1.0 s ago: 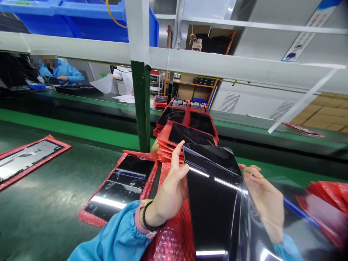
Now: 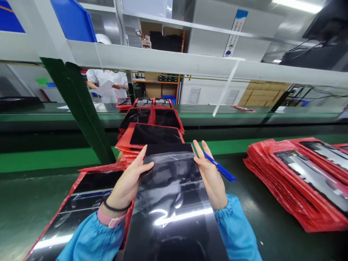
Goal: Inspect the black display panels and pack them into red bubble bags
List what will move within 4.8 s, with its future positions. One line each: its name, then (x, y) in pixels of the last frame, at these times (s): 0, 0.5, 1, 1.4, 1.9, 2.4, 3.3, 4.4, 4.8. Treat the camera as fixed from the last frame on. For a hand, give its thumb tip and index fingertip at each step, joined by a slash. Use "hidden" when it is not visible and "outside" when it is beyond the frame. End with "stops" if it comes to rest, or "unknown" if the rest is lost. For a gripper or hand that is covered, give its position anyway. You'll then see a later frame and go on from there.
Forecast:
black display panel: (173, 207) (174, 204) (175, 205) (175, 203) (167, 196) (171, 228) stops
blue pen: (220, 167) (223, 169) (224, 170) (223, 167) (234, 121) (235, 116) (232, 118) (242, 185) (244, 192)
left hand: (156, 161)/(148, 144) (160, 162)/(157, 147) (160, 162)/(157, 146) (160, 161)/(154, 145) (154, 173)/(152, 167) (212, 117)/(209, 118) (215, 111)/(210, 112) outside outside
right hand: (196, 157)/(203, 141) (200, 158)/(206, 141) (199, 158)/(207, 141) (202, 155)/(209, 140) (225, 109)/(223, 108) (217, 106)/(214, 106) (220, 104)/(216, 103) (216, 181)/(217, 175) (221, 191)/(221, 181)

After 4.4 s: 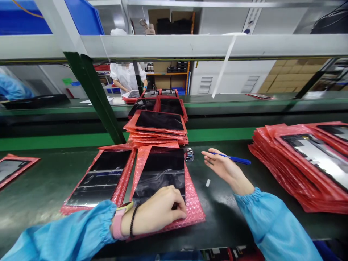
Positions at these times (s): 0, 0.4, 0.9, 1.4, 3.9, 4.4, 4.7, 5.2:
black display panel: (162, 176) (162, 176) (162, 176) (162, 176) hidden (303, 18) (303, 18) hidden
red bubble bag: (188, 196) (188, 196) (188, 196) (188, 196) hidden (289, 31) stops
blue pen: (233, 158) (236, 165) (238, 172) (216, 193) hidden hidden hidden (204, 178)
left hand: (187, 217)/(185, 221) (186, 216)/(183, 221) (184, 214)/(182, 204) (142, 175)/(138, 170) unknown
right hand: (209, 155)/(211, 151) (214, 165)/(216, 157) (217, 175)/(217, 165) (190, 187)/(198, 185) unknown

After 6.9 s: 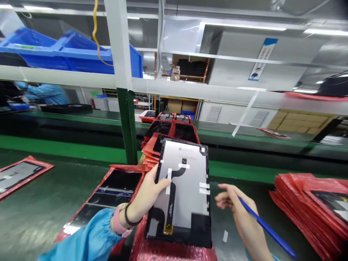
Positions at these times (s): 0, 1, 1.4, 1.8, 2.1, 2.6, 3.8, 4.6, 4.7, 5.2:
black display panel: (181, 191) (180, 167) (180, 172) (183, 170) (182, 160) (201, 178) (178, 156) (170, 151) (169, 151) (165, 167)
blue pen: (266, 227) (241, 182) (247, 188) (241, 189) (232, 186) (251, 185) (234, 191) (218, 187) (217, 190) (231, 206)
left hand: (173, 178)/(172, 165) (171, 149)/(171, 140) (170, 153)/(169, 141) (174, 157)/(172, 146) (172, 156)/(172, 145) (181, 176)/(197, 173) (143, 145)/(149, 143) (130, 144)/(136, 141) (130, 144)/(136, 142) (128, 146)/(129, 149)
right hand: (225, 187)/(216, 188) (205, 164)/(205, 169) (208, 166)/(208, 180) (204, 166)/(213, 181) (207, 162)/(207, 161) (228, 166)/(217, 173) (213, 170)/(213, 157) (201, 185)/(205, 157) (196, 184)/(196, 161) (202, 188)/(200, 184)

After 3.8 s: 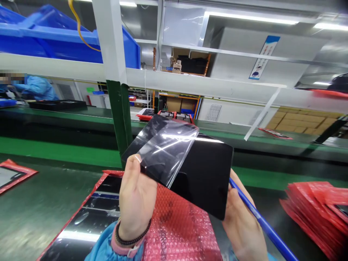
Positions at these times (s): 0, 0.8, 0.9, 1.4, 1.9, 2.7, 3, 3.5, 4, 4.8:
black display panel: (182, 165) (174, 160) (172, 160) (168, 180) (167, 181) (180, 200) (182, 200) (183, 202) (208, 217) (219, 213)
blue pen: (262, 221) (250, 227) (250, 232) (265, 250) outside (265, 250) (251, 243) (243, 229) hidden hidden
left hand: (138, 157)/(147, 153) (120, 154)/(129, 152) (121, 155)/(129, 152) (120, 156)/(121, 160) (122, 153)/(122, 159) (139, 164)/(150, 169) (144, 168)/(152, 168) (156, 179)/(162, 187) (171, 203)/(173, 191) (199, 230)/(171, 171)
right hand: (230, 189)/(226, 169) (223, 220)/(223, 174) (215, 218)/(211, 179) (220, 218)/(214, 206) (228, 212)/(211, 207) (212, 215)/(202, 199) (205, 229)/(197, 189) (201, 234)/(210, 224) (241, 214)/(248, 228) unknown

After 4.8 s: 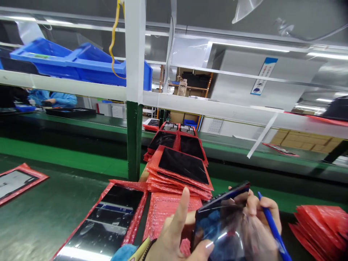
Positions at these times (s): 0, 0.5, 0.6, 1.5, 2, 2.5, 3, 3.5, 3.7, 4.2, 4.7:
black display panel: (226, 228) (222, 227) (220, 227) (212, 230) (214, 235) (214, 240) (208, 238) (199, 252) (189, 257) outside outside
red bubble bag: (166, 214) (166, 214) (166, 214) (166, 214) (166, 214) (166, 214) (166, 214) (166, 214) (166, 214) outside outside
blue pen: hidden (266, 224) (266, 225) (263, 217) (268, 224) (261, 221) (263, 228) (248, 233) (231, 233) (211, 237) (236, 256)
left hand: (207, 245)/(183, 186) (214, 257)/(207, 201) (215, 256)/(205, 195) (184, 191)/(193, 175) (184, 186)/(187, 167) (181, 180)/(184, 163) (182, 186)/(190, 170) unknown

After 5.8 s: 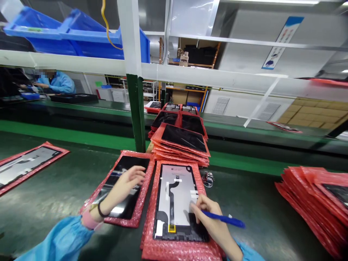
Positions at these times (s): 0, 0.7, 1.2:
blue pen: (222, 218) (215, 210) (238, 215)
left hand: (138, 174)/(137, 165) (161, 189)/(159, 182) (175, 190)/(174, 175)
right hand: (192, 202)/(198, 210) (190, 202)/(201, 213) (205, 198)/(208, 203)

